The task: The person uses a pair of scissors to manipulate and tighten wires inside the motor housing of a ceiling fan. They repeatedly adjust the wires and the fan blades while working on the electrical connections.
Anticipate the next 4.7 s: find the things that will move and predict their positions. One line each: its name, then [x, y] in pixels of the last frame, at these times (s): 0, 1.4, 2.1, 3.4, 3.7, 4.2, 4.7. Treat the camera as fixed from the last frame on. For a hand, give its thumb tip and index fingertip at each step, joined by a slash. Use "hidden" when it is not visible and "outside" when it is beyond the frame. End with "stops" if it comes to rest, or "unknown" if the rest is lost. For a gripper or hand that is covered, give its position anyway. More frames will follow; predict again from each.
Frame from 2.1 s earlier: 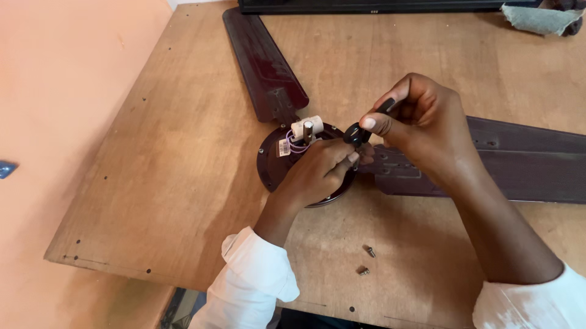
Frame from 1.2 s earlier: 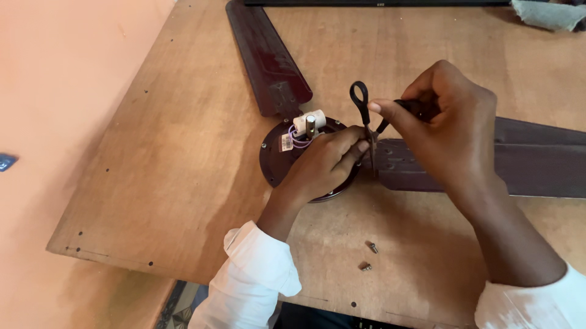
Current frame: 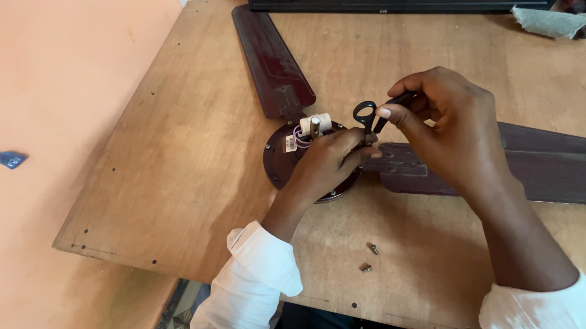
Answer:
black-handled scissors: [374, 127] [378, 123] [380, 114] [440, 214] [445, 210] [448, 212] [454, 190]
maroon ceiling fan motor with two blades: [313, 161] [313, 162] [314, 160] [322, 168] [322, 167] [319, 170] [326, 172]
left hand: [374, 151]/[367, 144] [376, 152]/[371, 134] [378, 146]/[370, 123] [334, 131]/[327, 119] [333, 130]/[322, 119] [332, 131]/[319, 124] [335, 133]/[324, 124]
right hand: [382, 110]/[397, 94] [387, 101]/[401, 97] [392, 98]/[402, 82] [414, 203]/[392, 180] [407, 201]/[392, 180] [411, 212]/[396, 182] [423, 187]/[402, 168]

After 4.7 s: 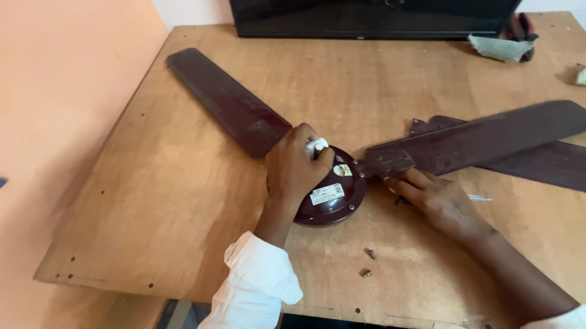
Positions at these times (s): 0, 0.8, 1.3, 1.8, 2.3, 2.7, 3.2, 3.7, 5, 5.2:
black-handled scissors: [438, 197] [431, 186] [423, 171] [422, 169] [433, 184] [411, 181] [392, 203] [396, 231] [332, 252] [326, 245]
maroon ceiling fan motor with two blades: [318, 184] [318, 184] [320, 182] [323, 181] [327, 184] [327, 184] [320, 200] [324, 235] [286, 297] [286, 290]
left hand: [326, 146]/[315, 138] [326, 142]/[319, 138] [330, 139]/[323, 136] [347, 142]/[333, 138] [308, 122]/[321, 124] [323, 144]/[322, 134] [325, 172]/[322, 164] [326, 205]/[320, 188] [280, 279]/[246, 255] [300, 283]/[245, 260]
right hand: [409, 196]/[389, 178] [405, 181]/[382, 165] [401, 164]/[381, 151] [394, 160]/[382, 147] [398, 172]/[390, 150] [394, 172]/[398, 150] [378, 200]/[368, 182] [376, 225]/[367, 201] [324, 285]/[299, 236] [320, 264]/[292, 229]

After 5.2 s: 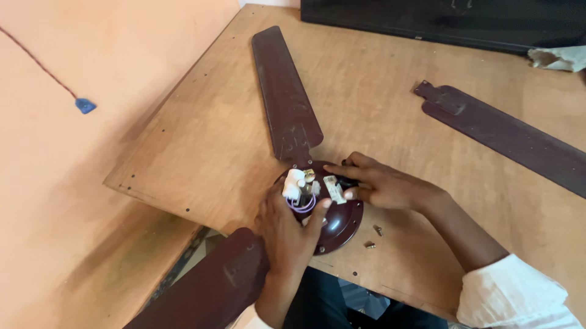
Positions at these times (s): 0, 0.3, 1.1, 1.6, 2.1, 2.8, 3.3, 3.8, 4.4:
black-handled scissors: [353, 182] [349, 162] [349, 112] [349, 112] [475, 128] [511, 137] [455, 93] [445, 95] [411, 124]
maroon ceiling fan motor with two blades: [315, 207] [316, 183] [319, 129] [317, 124] [317, 126] [311, 122] stops
single maroon fan blade: [513, 140] [513, 140] [513, 140] [513, 140] [513, 140] [513, 140] [511, 107] [504, 114] [470, 125]
left hand: [328, 201]/[284, 179] [325, 170]/[289, 156] [327, 116]/[298, 111] [326, 114]/[295, 107] [325, 114]/[291, 97] [370, 79]/[364, 60] [355, 81]/[357, 68] [327, 65]/[327, 57] [310, 71]/[304, 88]
right hand: [346, 196]/[325, 166] [346, 171]/[327, 148] [345, 116]/[339, 103] [347, 116]/[342, 101] [458, 124]/[469, 123] [472, 123]/[483, 109] [426, 81]/[433, 71] [412, 91]/[424, 78] [385, 135]/[383, 113]

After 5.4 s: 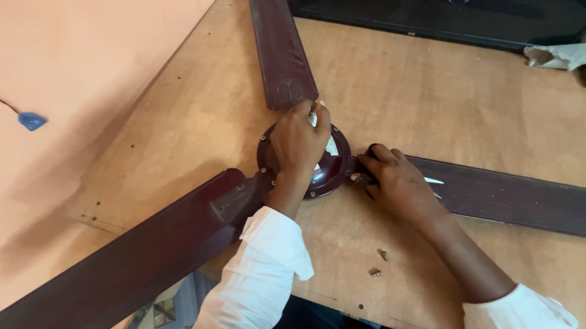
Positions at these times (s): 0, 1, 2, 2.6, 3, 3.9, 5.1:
black-handled scissors: [399, 178] [402, 178] [409, 180] [420, 230] [412, 238] stops
maroon ceiling fan motor with two blades: [304, 159] [309, 154] stops
single maroon fan blade: [485, 196] [511, 193] [531, 188] [520, 186] [515, 186] [506, 183] [491, 181]
small metal screw: [384, 255] [384, 255] [384, 255] [384, 255] [384, 255] [371, 155] [351, 154]
left hand: [321, 103]/[316, 109] [337, 125]/[307, 110] [354, 161]/[308, 118] [353, 160]/[306, 120] stops
right hand: [366, 186]/[358, 158] [362, 179]/[360, 158] [366, 182]/[364, 156] [407, 220]/[405, 210] [420, 235]/[426, 236] [381, 160]/[374, 150] [359, 156]/[354, 148]

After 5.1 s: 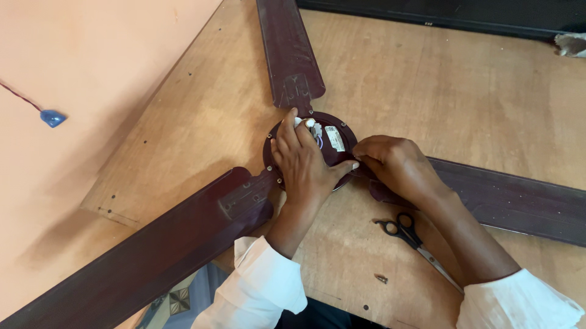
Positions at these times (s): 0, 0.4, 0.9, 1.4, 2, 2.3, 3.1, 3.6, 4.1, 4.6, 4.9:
black-handled scissors: [416, 244] [416, 244] [416, 244] [416, 244] [416, 244] [416, 244] [416, 244] [411, 234] [391, 226] [387, 120] [394, 113]
single maroon fan blade: [490, 197] [490, 198] [491, 196] [491, 197] [490, 196] [489, 196] [493, 198] [501, 200] [502, 201] [495, 200] [496, 200]
right hand: [362, 157]/[357, 149] [361, 161]/[357, 150] [361, 157]/[359, 147] [361, 157]/[358, 148] [362, 159]/[358, 150] [362, 157]/[361, 149] [358, 156]/[362, 151] [393, 232]/[405, 218] [397, 243]/[379, 205] [393, 122]/[392, 84] [406, 102]/[423, 87]

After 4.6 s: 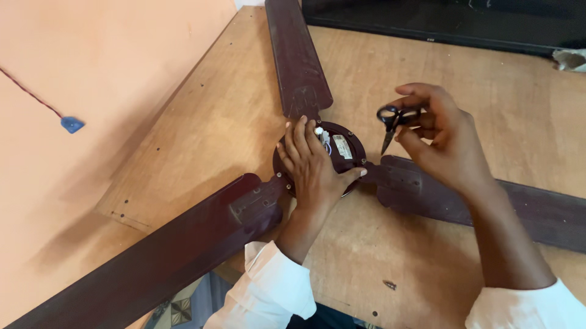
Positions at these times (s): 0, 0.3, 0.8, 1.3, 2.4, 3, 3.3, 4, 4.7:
black-handled scissors: [393, 126] [400, 120] [419, 117] [418, 111] [389, 125] [383, 117] [383, 116] [375, 122] [375, 123]
left hand: [365, 171]/[310, 121] [364, 172]/[309, 119] [366, 168]/[306, 113] [362, 150]/[340, 109] [372, 143]/[383, 119] [357, 150]/[376, 131] [357, 149]/[377, 134] [358, 146]/[373, 130] [359, 147]/[371, 134]
right hand: [398, 129]/[398, 92] [411, 110]/[427, 95] [445, 92]/[463, 83] [447, 89]/[465, 85] [394, 119]/[398, 88] [379, 110]/[389, 73] [380, 115]/[388, 75] [373, 117]/[377, 85] [370, 119]/[376, 88]

